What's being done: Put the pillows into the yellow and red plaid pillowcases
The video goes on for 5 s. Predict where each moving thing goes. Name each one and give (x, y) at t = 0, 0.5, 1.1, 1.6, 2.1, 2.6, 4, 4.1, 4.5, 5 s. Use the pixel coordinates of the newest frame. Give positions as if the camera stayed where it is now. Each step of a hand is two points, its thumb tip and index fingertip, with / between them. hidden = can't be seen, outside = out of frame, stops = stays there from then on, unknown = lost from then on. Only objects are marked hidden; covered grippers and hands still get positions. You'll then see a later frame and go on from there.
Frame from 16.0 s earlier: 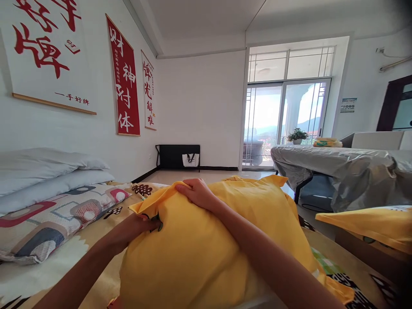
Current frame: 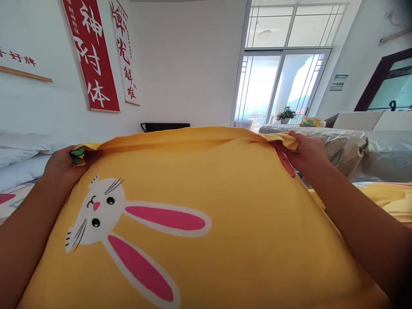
pillow in yellow bunny pillowcase: (193, 223) (199, 191) (191, 240) (192, 241) (192, 237) (193, 229) (192, 216) (191, 214) (197, 233) (193, 222)
right hand: (284, 134)/(290, 132) (306, 199)/(305, 201) (271, 255)/(270, 233) (261, 266)/(263, 244) (278, 260)/(271, 249) (200, 217)/(204, 225) (227, 167)/(236, 175) (233, 162)/(240, 170) (225, 206)/(227, 221) (206, 175)/(207, 174)

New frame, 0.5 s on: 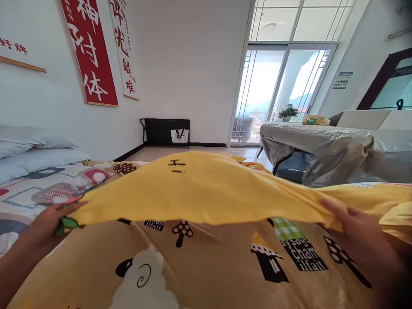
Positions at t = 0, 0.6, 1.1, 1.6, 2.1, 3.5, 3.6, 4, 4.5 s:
pillow in yellow bunny pillowcase: (200, 189) (190, 240) (191, 240) (191, 236) (192, 228) (192, 215) (191, 214) (196, 232) (194, 222)
right hand: (314, 200)/(311, 202) (273, 256)/(272, 234) (261, 265)/(263, 243) (279, 261)/(272, 249) (200, 216)/(204, 224) (230, 165)/(238, 173) (236, 160)/(242, 169) (226, 205)/(227, 220) (207, 173)/(208, 172)

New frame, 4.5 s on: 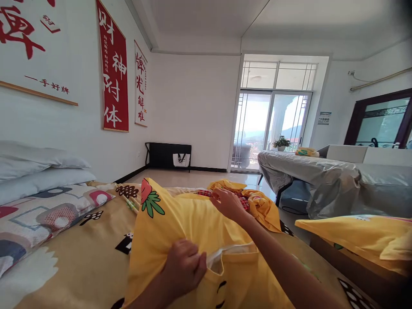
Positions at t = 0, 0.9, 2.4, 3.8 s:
pillow in yellow bunny pillowcase: (200, 249) (200, 255) hidden (197, 201)
left hand: (202, 251)/(195, 267) (137, 303)/(134, 280) unknown
right hand: (212, 198)/(211, 197) (183, 158)/(185, 166) unknown

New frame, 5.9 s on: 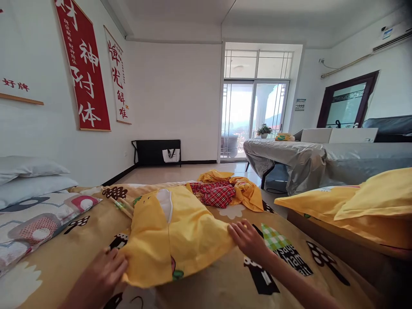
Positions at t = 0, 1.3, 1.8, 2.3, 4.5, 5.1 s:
pillow in yellow bunny pillowcase: (174, 232) hidden hidden (192, 172) (188, 272) (189, 271)

